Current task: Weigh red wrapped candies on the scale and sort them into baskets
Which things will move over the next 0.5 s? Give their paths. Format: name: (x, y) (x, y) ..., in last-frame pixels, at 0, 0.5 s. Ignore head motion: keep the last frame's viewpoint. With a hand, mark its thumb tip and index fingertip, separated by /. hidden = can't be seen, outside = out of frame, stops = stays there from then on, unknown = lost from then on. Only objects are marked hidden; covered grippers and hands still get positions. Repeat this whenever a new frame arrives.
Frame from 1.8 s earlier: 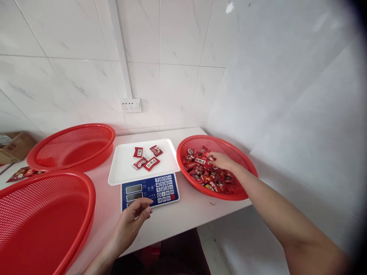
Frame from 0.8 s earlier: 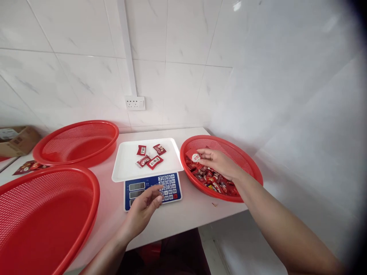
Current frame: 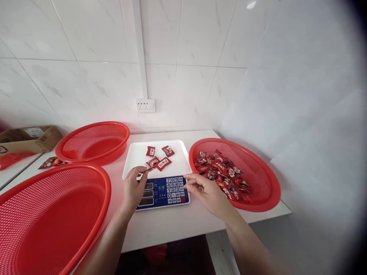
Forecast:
left hand: (145, 171)/(147, 170) (138, 190)/(142, 184)
right hand: (188, 185)/(183, 178) (184, 192)/(178, 184)

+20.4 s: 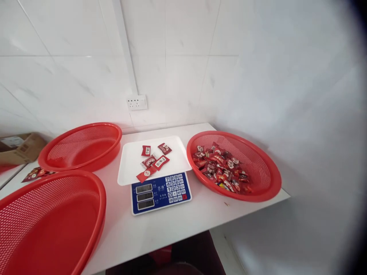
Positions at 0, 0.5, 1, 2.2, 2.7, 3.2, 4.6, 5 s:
small red-orange wrapped candy: hidden hidden hidden hidden hidden (152, 199) (169, 162) (162, 164)

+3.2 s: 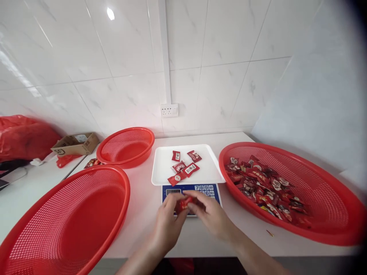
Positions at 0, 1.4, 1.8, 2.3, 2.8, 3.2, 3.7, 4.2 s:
small red-orange wrapped candy: (184, 203) (199, 169) (192, 170) (194, 169) (199, 172) (200, 171) (201, 165) (188, 150)
left hand: (183, 208)/(181, 199) (175, 236)/(181, 235) (176, 240)/(182, 239) (178, 242)/(184, 242) (181, 241)/(185, 240) (181, 241)/(185, 239) (180, 240)/(185, 238) (181, 245)/(186, 237)
right hand: (191, 203)/(184, 193) (198, 169)/(191, 166) (188, 170)/(184, 165) (192, 171)/(188, 164) (197, 172)/(192, 166) (199, 173)/(193, 166) (207, 167)/(198, 161) (186, 153)/(182, 152)

